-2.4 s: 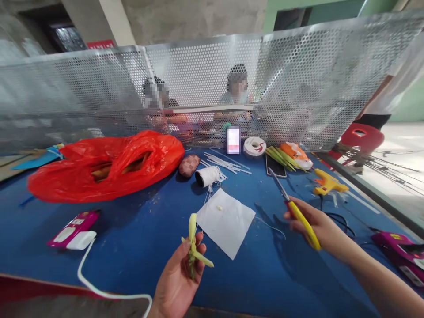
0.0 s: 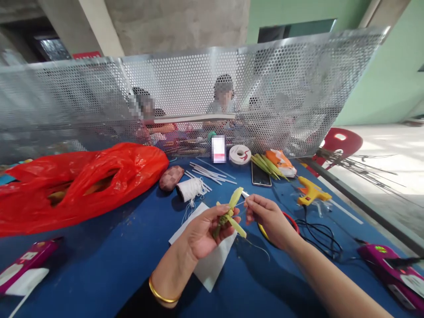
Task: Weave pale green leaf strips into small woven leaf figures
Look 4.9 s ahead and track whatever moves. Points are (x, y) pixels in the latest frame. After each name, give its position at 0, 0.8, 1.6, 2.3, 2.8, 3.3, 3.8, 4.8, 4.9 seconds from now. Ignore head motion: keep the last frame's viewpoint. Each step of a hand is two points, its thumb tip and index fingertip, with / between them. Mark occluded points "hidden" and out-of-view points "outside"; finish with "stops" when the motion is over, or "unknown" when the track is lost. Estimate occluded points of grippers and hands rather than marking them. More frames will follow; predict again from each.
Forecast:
pale green woven leaf figure: (228, 217) (226, 225) (218, 218) (234, 220) (236, 221) (236, 219) (235, 218) (226, 214) (230, 218)
short piece of white thread: (240, 204) hidden (237, 209) (238, 218) hidden hidden hidden (239, 221) (243, 221)
left hand: (228, 209)/(230, 209) (228, 217)/(229, 217) (218, 213)/(222, 212) (239, 219)/(234, 218) (242, 222)/(240, 220) (241, 219)/(240, 218) (239, 219)/(240, 214) (230, 212)/(228, 209) (235, 216)/(234, 214)
right hand: (245, 201)/(246, 209) (231, 222)/(226, 225) (246, 206)/(242, 210) (237, 218)/(237, 217) (238, 215)/(240, 220) (239, 214)/(241, 220) (238, 212)/(239, 218) (250, 214)/(247, 218) (249, 213)/(246, 217)

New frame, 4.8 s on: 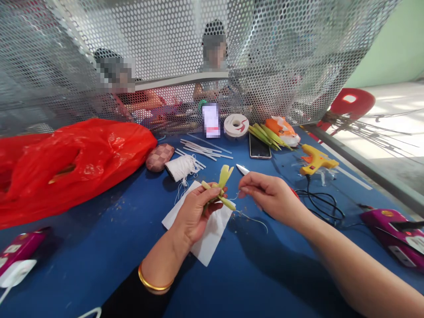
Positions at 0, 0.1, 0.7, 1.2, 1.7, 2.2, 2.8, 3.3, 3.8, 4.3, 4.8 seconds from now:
pale green woven leaf figure: (218, 192) (222, 196) (219, 190) (233, 212) (229, 196) (221, 193) (229, 205) (232, 206) (243, 208) (223, 191) (227, 194)
short piece of white thread: (233, 198) (238, 198) (230, 190) hidden hidden hidden hidden hidden hidden (228, 193) hidden
left hand: (222, 189)/(220, 186) (228, 193)/(227, 191) (223, 187)/(218, 188) (245, 216)/(240, 215) (234, 196)/(228, 197) (224, 189)/(221, 191) (241, 197)/(233, 202) (240, 204)/(236, 207) (242, 208)/(241, 210) (224, 187)/(220, 189) (230, 188)/(229, 190)
right hand: (245, 189)/(241, 194) (244, 188)/(240, 193) (240, 193)/(240, 197) (240, 198)/(239, 205) (232, 193)/(235, 199) (232, 200)/(228, 203) (239, 193)/(234, 199) (239, 193)/(238, 198) (241, 204)/(246, 211) (231, 194)/(232, 202) (234, 194)/(231, 198)

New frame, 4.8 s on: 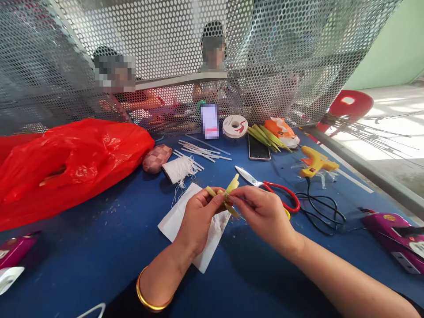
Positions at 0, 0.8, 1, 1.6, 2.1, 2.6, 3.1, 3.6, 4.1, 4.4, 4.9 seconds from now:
pale green woven leaf figure: (225, 198) (224, 198) (224, 196) (234, 217) (229, 212) (231, 201) (221, 198) (226, 201) (223, 202) (224, 202) (236, 223)
left hand: (229, 192)/(227, 194) (227, 194)/(225, 194) (226, 195)/(224, 194) (246, 210)/(241, 212) (239, 214)/(243, 212) (232, 203)/(233, 199) (227, 195)/(223, 194) (231, 200)/(228, 197) (225, 197)/(226, 195) (228, 197)/(226, 195) (245, 224)/(240, 219)
right hand: (233, 198)/(229, 202) (234, 200)/(233, 210) (228, 212)/(227, 223) (240, 196)/(237, 202) (237, 192)/(240, 201) (230, 199)/(235, 206) (235, 201)/(231, 212) (232, 212)/(237, 225) (235, 193)/(235, 207) (231, 197)/(233, 211) (234, 193)/(241, 201)

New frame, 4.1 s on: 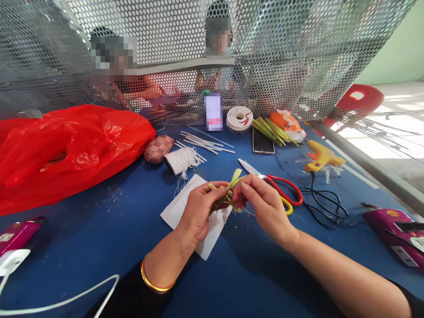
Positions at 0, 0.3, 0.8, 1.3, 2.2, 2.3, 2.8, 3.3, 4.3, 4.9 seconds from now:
pale green woven leaf figure: (227, 193) (228, 193) (240, 214) (220, 189) (230, 191) (231, 193) (223, 196) (223, 194) stops
short piece of white thread: hidden hidden (243, 199) (229, 194) (230, 192) (231, 192) (232, 191) hidden hidden (234, 188)
left hand: (229, 188)/(230, 186) (232, 188)/(230, 186) (248, 214)/(244, 210) (226, 186)/(225, 179) (234, 190)/(236, 189) (235, 190)/(236, 189) (230, 187)/(228, 181) (224, 185)/(225, 179) (225, 185)/(225, 178) (228, 184)/(226, 180)
right hand: (240, 184)/(240, 198) (236, 187)/(238, 201) (239, 184)/(245, 193) (231, 193)/(239, 205) (232, 199)/(237, 209) (232, 199)/(237, 210) (240, 186)/(241, 190) (227, 195)/(225, 193) (227, 193)/(229, 196) (240, 187)/(245, 195)

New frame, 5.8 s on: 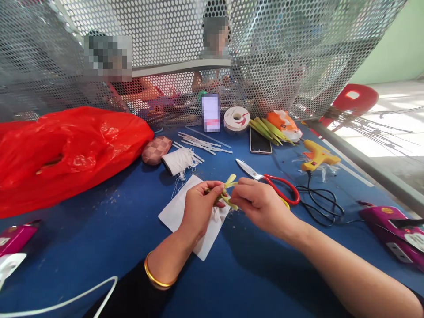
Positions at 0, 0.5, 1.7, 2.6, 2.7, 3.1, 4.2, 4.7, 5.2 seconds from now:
pale green woven leaf figure: (223, 193) (230, 204) (231, 213) (229, 216) (229, 216) (227, 215) (228, 224) (231, 234) (228, 225)
short piece of white thread: (230, 185) (234, 187) (234, 197) (227, 193) (225, 192) (229, 188) (232, 193) (234, 210) (231, 203)
left hand: (226, 185)/(224, 186) (236, 192)/(232, 196) (241, 202)/(236, 206) (243, 201)/(233, 206) (243, 201)/(233, 207) (239, 198)/(233, 202) (248, 209)/(237, 212) (253, 225)/(243, 224) (249, 210)/(237, 214)
right hand: (234, 195)/(238, 208) (236, 179)/(238, 191) (235, 182)/(236, 194) (231, 191)/(234, 195) (230, 196)/(234, 199) (232, 185)/(236, 187) (235, 184)/(241, 171) (227, 199)/(226, 189) (234, 201)/(236, 212)

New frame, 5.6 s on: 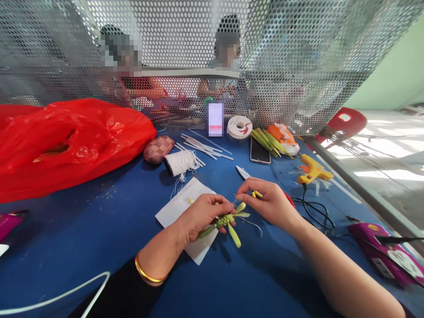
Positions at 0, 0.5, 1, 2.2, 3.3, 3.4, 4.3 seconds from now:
pale green woven leaf figure: (225, 221) (223, 214) (224, 213) (228, 211) (219, 211) (215, 214) (209, 227)
short piece of white thread: (235, 202) (230, 192) (227, 189) (229, 199) (221, 199) (218, 203) (205, 213)
left hand: (242, 205)/(234, 212) (238, 201)/(231, 204) (230, 198)/(229, 202) (224, 196)/(228, 200) (216, 196)/(219, 199) (210, 200)/(214, 203) (201, 216)/(205, 219)
right hand: (236, 196)/(240, 203) (242, 185)/(235, 187) (230, 204)/(230, 206) (229, 200)/(228, 203) (229, 200)/(229, 205) (224, 205)/(224, 211) (221, 218)/(212, 220)

